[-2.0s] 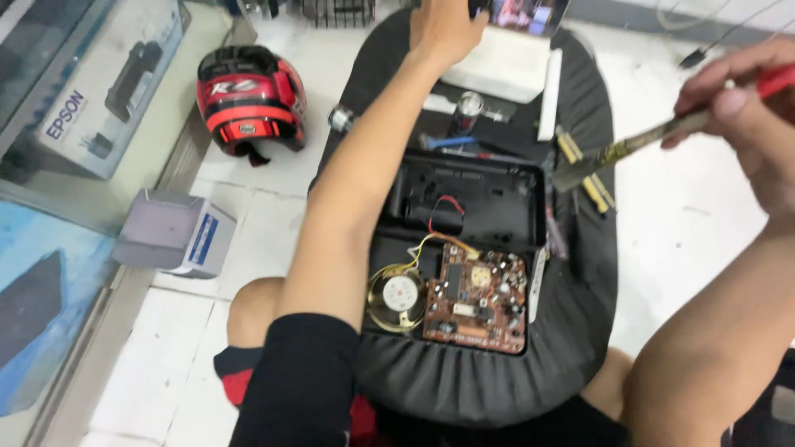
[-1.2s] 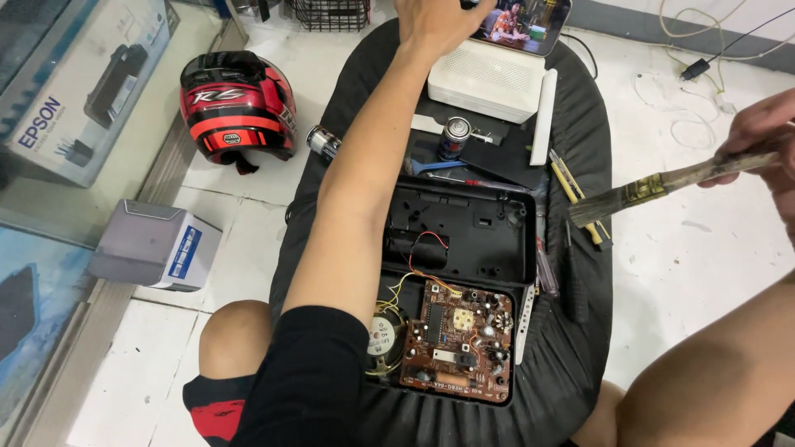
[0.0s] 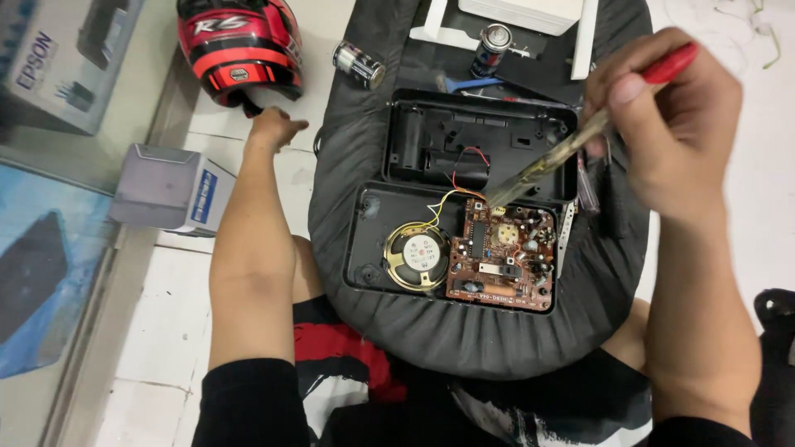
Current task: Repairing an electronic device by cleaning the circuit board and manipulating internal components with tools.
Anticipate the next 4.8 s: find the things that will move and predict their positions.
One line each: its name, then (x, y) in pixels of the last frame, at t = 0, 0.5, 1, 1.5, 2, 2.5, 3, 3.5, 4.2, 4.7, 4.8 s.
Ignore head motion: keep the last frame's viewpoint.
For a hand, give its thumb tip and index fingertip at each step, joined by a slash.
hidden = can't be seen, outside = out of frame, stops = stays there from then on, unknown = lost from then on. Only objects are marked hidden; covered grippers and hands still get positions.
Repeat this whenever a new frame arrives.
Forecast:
paintbrush with red-tipped wooden handle: (591, 128) (568, 186) (630, 179) (608, 158) (656, 149) (574, 194) (595, 186) (585, 189) (587, 184) (594, 174) (614, 157)
left hand: (309, 125)/(290, 125) (314, 138)/(294, 148) stops
right hand: (616, 76)/(612, 90) (591, 153)/(593, 156) (728, 126)/(689, 137) (651, 98)/(641, 112) (728, 93)/(709, 106) (542, 214)/(538, 204) (557, 203)/(549, 200) (558, 213)/(548, 207) (552, 211)/(553, 197) (552, 189)/(555, 175) (577, 152)/(566, 154)

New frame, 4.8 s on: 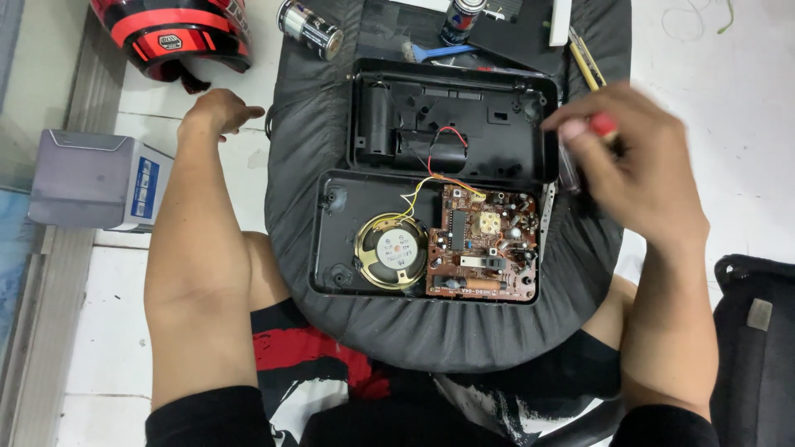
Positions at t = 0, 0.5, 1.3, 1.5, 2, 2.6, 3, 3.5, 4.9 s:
paintbrush with red-tipped wooden handle: (605, 129) (635, 172) (571, 217) (576, 211) (545, 231) (530, 237) (517, 249) (534, 272) (511, 200)
right hand: (565, 125)/(552, 127) (740, 132)/(637, 159) (590, 206)/(559, 213) (620, 188)/(580, 201) (594, 219)/(547, 231) (551, 223)/(534, 232) (535, 240)/(517, 246) (554, 287)/(537, 263) (528, 196)/(519, 184)

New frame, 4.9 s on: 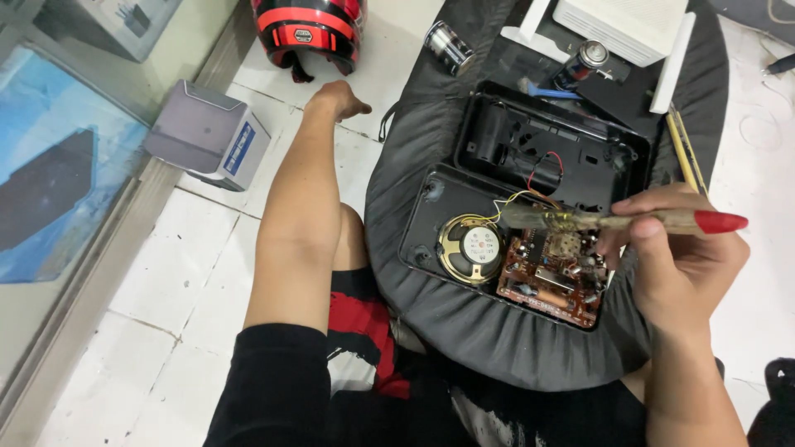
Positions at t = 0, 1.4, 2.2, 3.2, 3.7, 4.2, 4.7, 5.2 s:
paintbrush with red-tipped wooden handle: (619, 221) (672, 220) (612, 246) (666, 236) (756, 210) (737, 203) (749, 206) (738, 207)
left hand: (372, 111)/(346, 107) (371, 111)/(345, 117) (372, 111)/(348, 115) (372, 113)/(351, 121) (375, 112)/(356, 120) stops
right hand: (642, 217)/(625, 211) (704, 223)/(712, 209) (617, 256)/(617, 233) (696, 239)/(677, 230) outside/(793, 199) (772, 203)/(761, 199) outside/(782, 206) (785, 205)/(762, 200)

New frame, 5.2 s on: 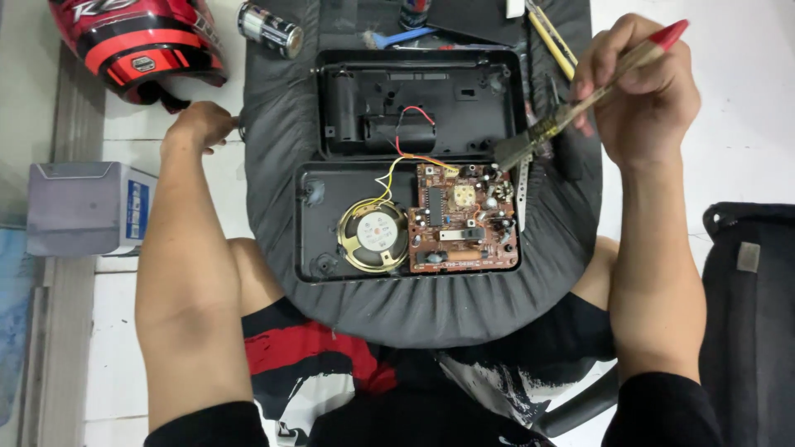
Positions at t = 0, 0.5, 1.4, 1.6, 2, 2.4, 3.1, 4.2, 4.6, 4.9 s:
paintbrush with red-tipped wooden handle: (589, 99) (579, 115) (583, 104) (588, 108) (605, 114) (532, 199) (576, 192) (621, 72) outside (640, 68)
left hand: (246, 120)/(236, 134) (242, 122)/(235, 133) (241, 123)/(236, 130) (242, 122)/(236, 131) (237, 122)/(236, 136) (226, 125)/(236, 137) (235, 124)/(232, 139) (257, 116)/(236, 136) (264, 112)/(241, 130) (244, 134)/(234, 111)
right hand: (626, 82)/(607, 83) (614, 98)/(593, 102) (612, 93)/(595, 87) (623, 91)/(608, 96) (651, 84)/(632, 97) (550, 190)/(543, 198) (619, 179)/(596, 187) (680, 36)/(651, 42) outside (703, 42)/(675, 55)

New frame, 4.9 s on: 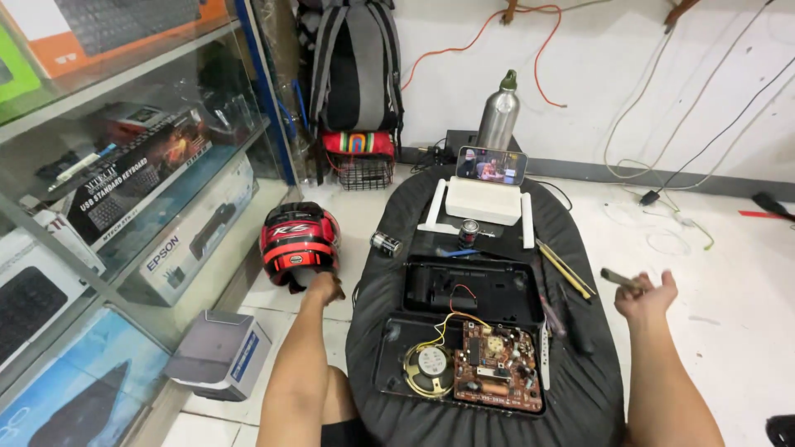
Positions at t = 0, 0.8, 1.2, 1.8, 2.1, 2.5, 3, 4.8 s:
paintbrush with red-tipped wooden handle: (627, 283) (620, 283) (619, 287) (619, 235) (579, 216) (550, 231) stops
left hand: (345, 299)/(342, 285) (348, 307)/(331, 308) (346, 309)/(331, 301) (347, 306)/(327, 305) (346, 305)/(327, 305) (350, 304)/(330, 304) (348, 304)/(332, 306) (345, 285)/(331, 281)
right hand: (667, 270)/(648, 276) (659, 285)/(644, 288) (658, 287)/(641, 290) (658, 234)/(629, 232) (596, 210)/(593, 217) (550, 234)/(561, 238) (549, 215)/(575, 227) outside

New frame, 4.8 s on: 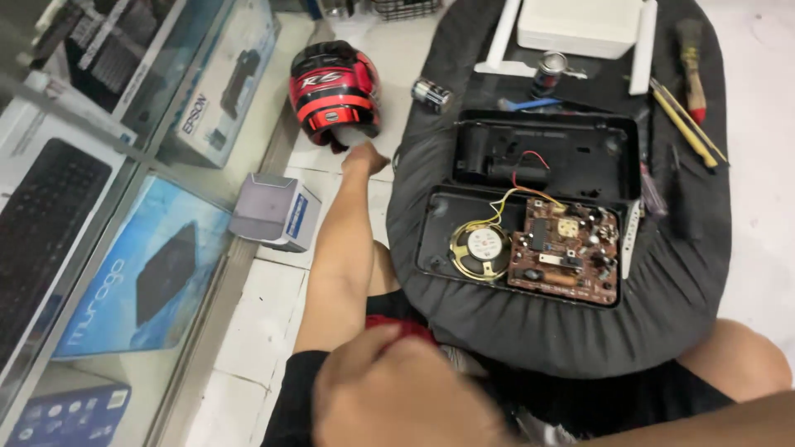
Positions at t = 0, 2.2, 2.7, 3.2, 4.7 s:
right hand: outside/(360, 415) (709, 170)/(705, 164) (696, 181)/(696, 177) (700, 173)/(701, 168) (781, 44)/outside

